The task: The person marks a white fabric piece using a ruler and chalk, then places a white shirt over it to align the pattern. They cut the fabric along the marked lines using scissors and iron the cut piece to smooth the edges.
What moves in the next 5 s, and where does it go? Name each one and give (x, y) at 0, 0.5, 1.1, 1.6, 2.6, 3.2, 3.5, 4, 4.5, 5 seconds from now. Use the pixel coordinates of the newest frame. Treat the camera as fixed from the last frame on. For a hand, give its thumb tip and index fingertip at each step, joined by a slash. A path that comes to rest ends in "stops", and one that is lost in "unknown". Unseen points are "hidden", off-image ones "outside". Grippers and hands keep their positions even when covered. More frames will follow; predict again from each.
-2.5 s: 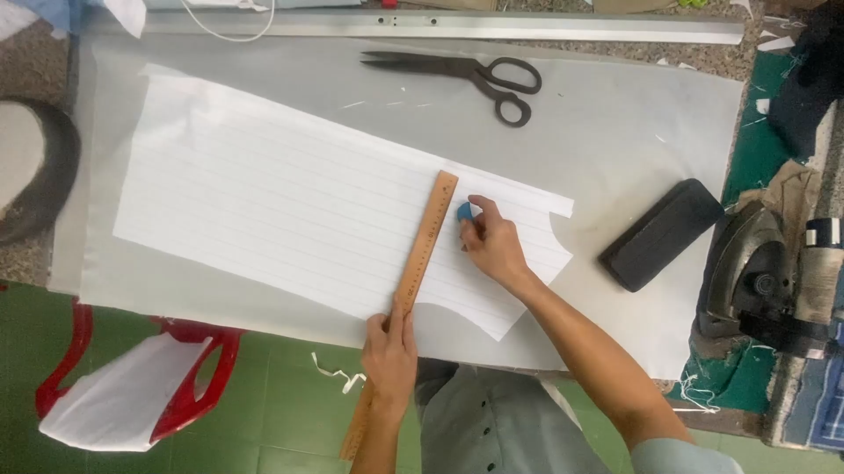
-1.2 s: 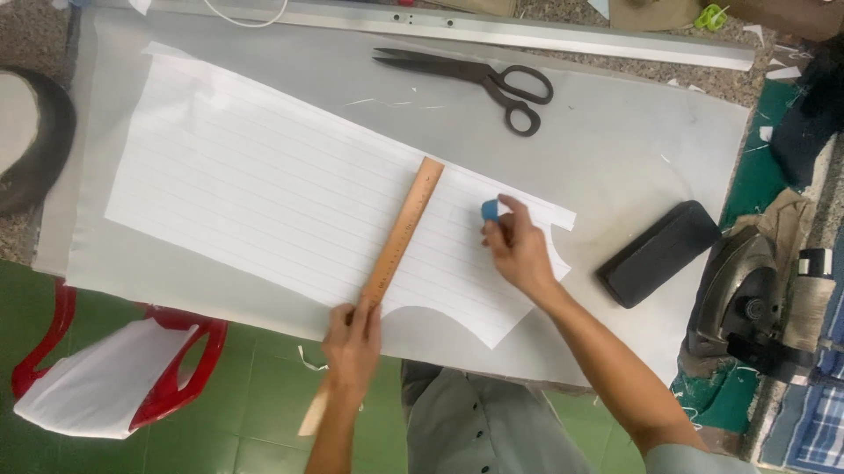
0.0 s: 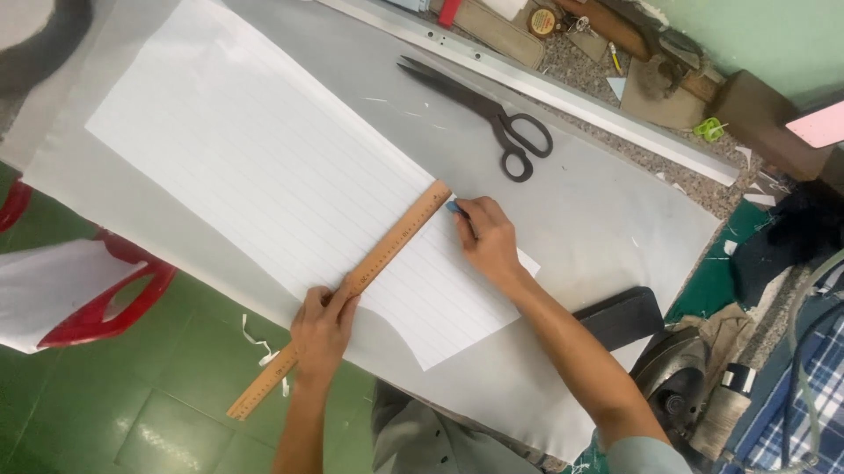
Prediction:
wooden ruler: (342, 299) (342, 300) (343, 300) (343, 301) (277, 287) (261, 170) (234, 153) (365, 172) stops
blue tailor's chalk: (454, 207) (444, 212) (441, 212) (441, 212) (494, 205) (455, 173) (505, 192) (477, 207) (453, 205) (450, 203)
left hand: (354, 298)/(349, 283) (356, 298)/(351, 286) (356, 298)/(351, 287) (355, 298)/(352, 286) (285, 296)/(270, 281) (265, 197)/(238, 161) (232, 155)/(234, 154) (369, 169)/(367, 177) stops
right hand: (458, 215)/(457, 206) (451, 218)/(446, 210) (447, 218)/(443, 212) (446, 218)/(442, 213) (499, 213)/(497, 199) (464, 183)/(462, 166) (513, 203)/(513, 190) (485, 217)/(483, 208) (459, 211)/(458, 207) (456, 209)/(455, 207)

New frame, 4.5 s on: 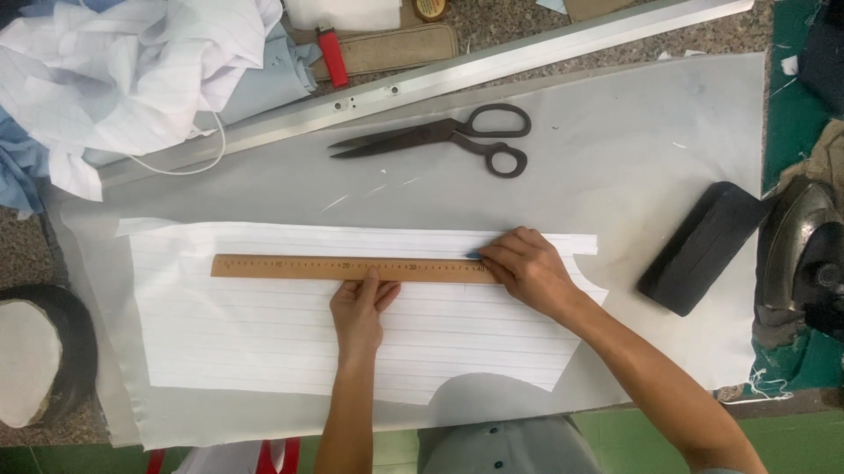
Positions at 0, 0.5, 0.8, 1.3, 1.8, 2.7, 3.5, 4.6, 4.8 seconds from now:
wooden ruler: (373, 270) (374, 270) (374, 268) (382, 266) (383, 267) (381, 267) (315, 158) (295, 133) (267, 129)
blue tailor's chalk: (473, 255) (469, 256) (469, 256) (415, 254) (417, 232) (394, 258) (574, 181) stops
left hand: (374, 267)/(377, 272) (374, 267)/(378, 273) (372, 267)/(378, 273) (372, 265)/(377, 272) (374, 267)/(379, 271) (373, 265)/(377, 271) (291, 164)/(305, 169) (298, 144)/(296, 135) (264, 134)/(268, 129)
right hand: (483, 257)/(480, 255) (479, 259)/(477, 257) (480, 260)/(477, 256) (423, 258)/(421, 256) (431, 233)/(423, 230) (402, 259)/(398, 256) (587, 184)/(595, 172) (535, 235)/(550, 214) (533, 236)/(551, 214)

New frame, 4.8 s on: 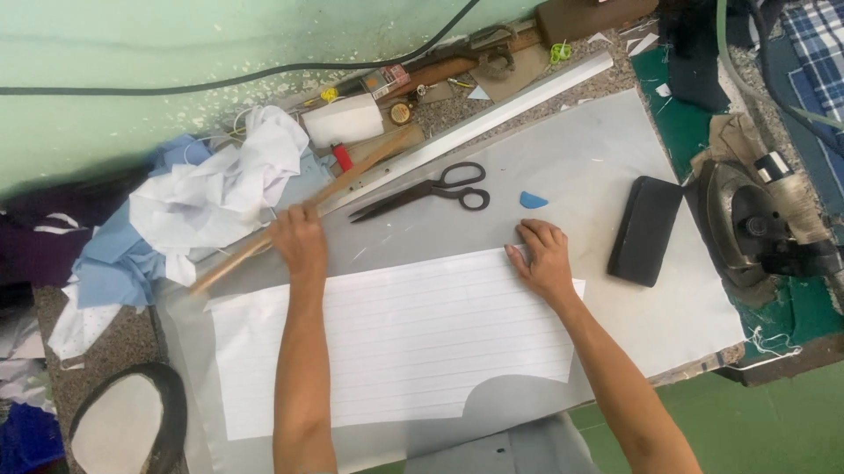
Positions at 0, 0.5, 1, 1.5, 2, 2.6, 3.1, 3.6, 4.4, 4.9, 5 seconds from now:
wooden ruler: (306, 208) (289, 342) (471, 422) (479, 415) (477, 411) (476, 408) (342, 469) (272, 287) (301, 233) stops
white striped cut shirt panel: (392, 340) (392, 340) (392, 340) (392, 340) (392, 340) (392, 340) (392, 340) (392, 340) (396, 358) (515, 361) (473, 351)
left hand: (304, 211)/(307, 208) (351, 380)/(285, 369) (484, 423)/(459, 414) (490, 417)/(469, 408) (489, 413)/(471, 404) (488, 410)/(475, 406) outside (261, 286)/(268, 280) (330, 356)/(326, 355) outside (411, 472)/outside
right hand: (507, 246)/(519, 228) (509, 251)/(510, 227) (493, 290)/(480, 266) (493, 291)/(480, 266) (492, 290)/(479, 265) (492, 290)/(477, 265) (490, 259)/(486, 232) (489, 260)/(497, 236) (509, 297)/(514, 286) (467, 196)/(493, 196) (383, 215)/(400, 205)

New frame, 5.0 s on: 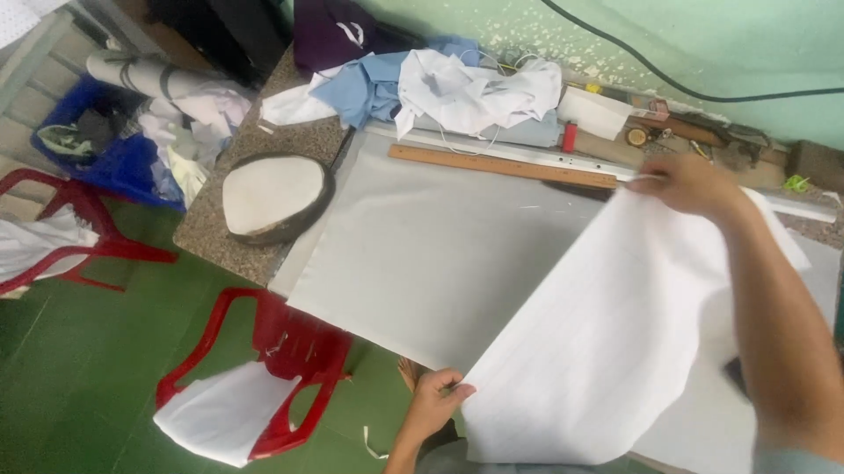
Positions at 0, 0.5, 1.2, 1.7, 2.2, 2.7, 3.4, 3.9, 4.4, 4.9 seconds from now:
white striped cut shirt panel: (613, 329) (424, 264) (389, 258) (383, 252) stops
large white fabric remnant: (477, 92) (477, 92) (477, 92) (477, 92) (477, 92) (477, 92) (560, 65) (535, 244) stops
black rectangular block weight: (737, 375) (737, 375) (737, 375) (737, 375) (779, 329) (800, 284) stops
black tailor's scissors: (596, 194) (596, 194) (596, 194) (596, 194) (596, 194) (596, 194) (596, 194) (596, 194) (616, 200) (609, 185)
left hand: (474, 386)/(452, 397) (341, 348)/(339, 356) (302, 339)/(306, 342) (402, 324)/(394, 288) (541, 323)/(535, 287) (442, 243)/(421, 221) (438, 241)/(417, 215) (514, 293)/(505, 249) (523, 285)/(517, 247) (522, 287)/(524, 250)
right hand: (631, 182)/(639, 187) (410, 159)/(419, 168) (353, 161)/(360, 141) (449, 273)/(461, 252) (724, 324)/(774, 331) (559, 203)/(567, 187) (645, 117)/(689, 51) (713, 287)/(739, 277) (620, 212)/(625, 197) (588, 178)/(593, 164)

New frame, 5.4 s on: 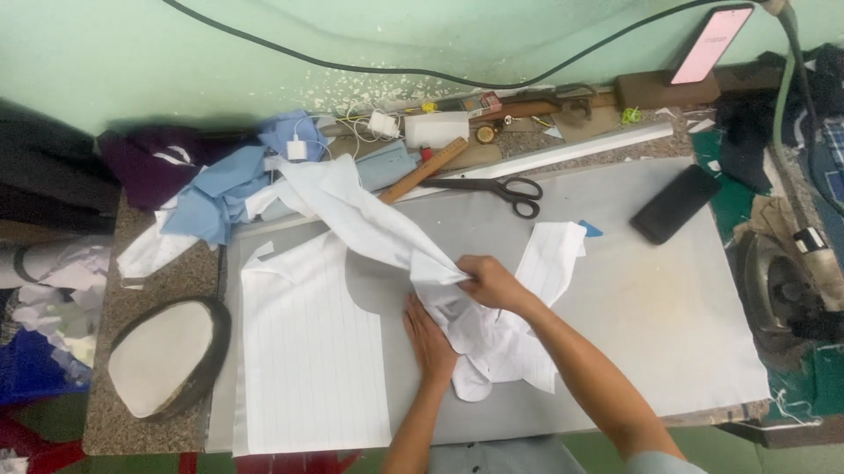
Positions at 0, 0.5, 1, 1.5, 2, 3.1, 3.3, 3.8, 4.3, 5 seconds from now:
large white fabric remnant: (455, 290) (493, 311) (502, 315) (529, 347) (582, 224) (524, 290) (526, 290) (521, 292) (543, 259) (544, 265)
left hand: (470, 324)/(416, 296) (475, 335)/(450, 306) (483, 368)/(476, 344) (504, 379)/(485, 379) (393, 262)/(377, 258) (473, 379)/(461, 356) (471, 378)/(460, 356) (452, 383)/(455, 381) (428, 288)/(429, 286) (385, 348)/(406, 341)
right hand: (460, 284)/(452, 279) (592, 295)/(593, 285) (539, 343)/(536, 339) (613, 326)/(599, 306) (843, 252)/(832, 257) (515, 334)/(517, 311) (514, 333)/(517, 310) (564, 318)/(573, 297) (668, 268)/(659, 238) (709, 335)/(686, 318)

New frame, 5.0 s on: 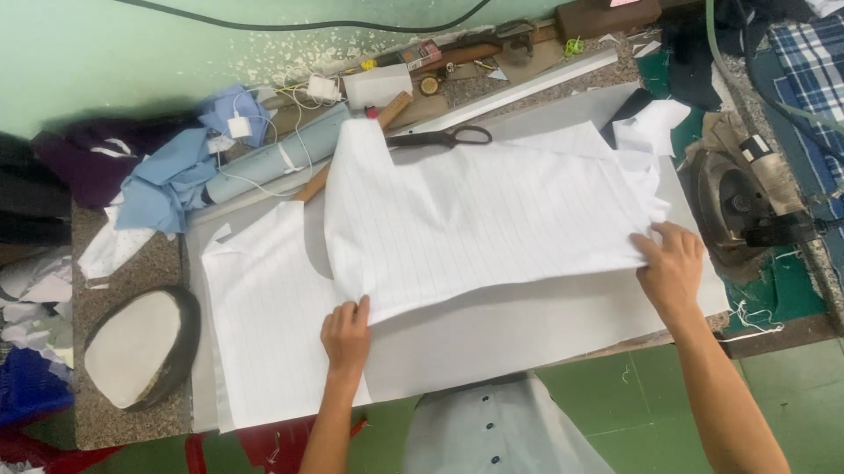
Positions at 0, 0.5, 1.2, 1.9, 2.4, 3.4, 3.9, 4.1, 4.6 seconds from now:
large white fabric remnant: (501, 211) (488, 238) (479, 238) (482, 271) stops
left hand: (345, 309)/(364, 299) (375, 321)/(357, 298) (373, 368)/(368, 390) (327, 393)/(300, 392) (453, 320)/(445, 289) (424, 315)/(417, 284) (425, 314)/(417, 283) (427, 314)/(419, 283) (425, 243)/(417, 241)
right hand: (660, 254)/(636, 240) (548, 259)/(555, 231) (526, 260)/(533, 239) (542, 310)/(556, 277) (464, 302)/(467, 277) (471, 294)/(475, 275) (470, 294)/(472, 276) (471, 294)/(472, 275) (479, 283)/(479, 269)

